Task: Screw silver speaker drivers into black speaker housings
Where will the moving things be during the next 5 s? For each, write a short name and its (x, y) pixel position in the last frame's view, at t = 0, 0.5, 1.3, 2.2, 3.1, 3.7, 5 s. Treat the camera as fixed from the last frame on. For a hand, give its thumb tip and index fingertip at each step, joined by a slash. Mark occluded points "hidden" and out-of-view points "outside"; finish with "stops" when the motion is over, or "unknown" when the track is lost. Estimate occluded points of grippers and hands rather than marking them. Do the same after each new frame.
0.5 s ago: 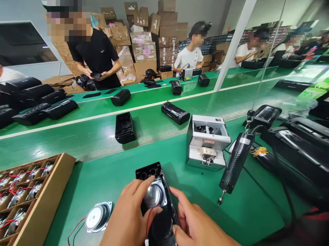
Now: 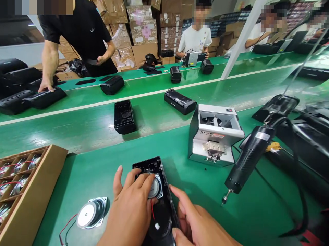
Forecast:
silver speaker driver with red wire: (153, 187) (153, 185) (155, 185) hidden (174, 174) (174, 174) hidden
black electric screwdriver: (249, 160) (249, 160) (249, 160) (272, 177) (250, 117) (226, 122) (191, 143)
right hand: (181, 240)/(167, 189) (180, 240)/(166, 189) (180, 237)/(167, 189) (238, 171)/(244, 169) (217, 130)/(230, 131) (188, 140)/(200, 134) (170, 162)/(176, 146)

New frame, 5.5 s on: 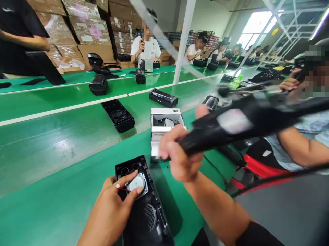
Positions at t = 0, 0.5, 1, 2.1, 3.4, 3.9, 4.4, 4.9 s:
silver speaker driver with red wire: outside outside outside outside outside outside (145, 231) (146, 221)
black electric screwdriver: (226, 128) (186, 125) (198, 195) hidden hidden hidden (224, 167) (222, 163)
left hand: (139, 183)/(134, 174) (138, 185)/(137, 173) (139, 187)/(138, 173) (144, 199)/(136, 176) outside outside outside/(147, 216) (131, 238)/(146, 208)
right hand: (163, 147)/(169, 133) (167, 144)/(176, 129) (153, 202)/(157, 202) unknown

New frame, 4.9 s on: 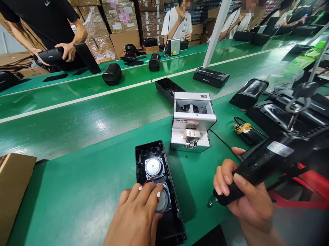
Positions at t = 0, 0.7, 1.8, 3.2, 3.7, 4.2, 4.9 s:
silver speaker driver with red wire: (161, 198) (162, 199) (162, 198) (165, 182) stops
black electric screwdriver: (265, 163) (264, 162) (261, 160) outside (223, 107) (252, 131) (210, 128)
right hand: (237, 171)/(236, 151) (235, 171)/(237, 150) (234, 171)/(235, 149) (237, 129)/(314, 85) (186, 127)/(199, 114) (186, 148)/(214, 110) (166, 150)/(176, 159)

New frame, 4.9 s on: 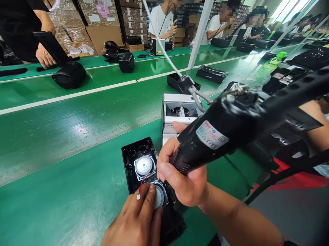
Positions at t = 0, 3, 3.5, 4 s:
black electric screwdriver: (208, 137) (302, 104) (259, 111) (295, 153)
right hand: (160, 167)/(172, 178) (207, 128)/(239, 90) (186, 143)/(196, 108) (217, 172)/(234, 124)

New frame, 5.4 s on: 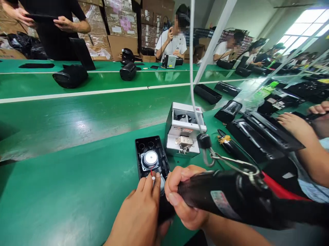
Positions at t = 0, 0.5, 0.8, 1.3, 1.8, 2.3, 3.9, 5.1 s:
silver speaker driver with red wire: (150, 159) (142, 163) hidden hidden hidden hidden (157, 208) (157, 211)
silver speaker driver with red wire: (161, 183) (152, 187) (151, 185) (150, 182) (150, 182) (150, 182) (151, 176) (151, 177)
black speaker housing: (155, 174) (147, 177) (141, 185) (128, 201) (128, 201) (128, 201) (155, 190) (157, 197)
black electric screwdriver: hidden (285, 169) (258, 123) (248, 166) (221, 171) (216, 165) (267, 137) (236, 167)
left hand: (156, 214)/(162, 180) (123, 188)/(133, 191) unknown

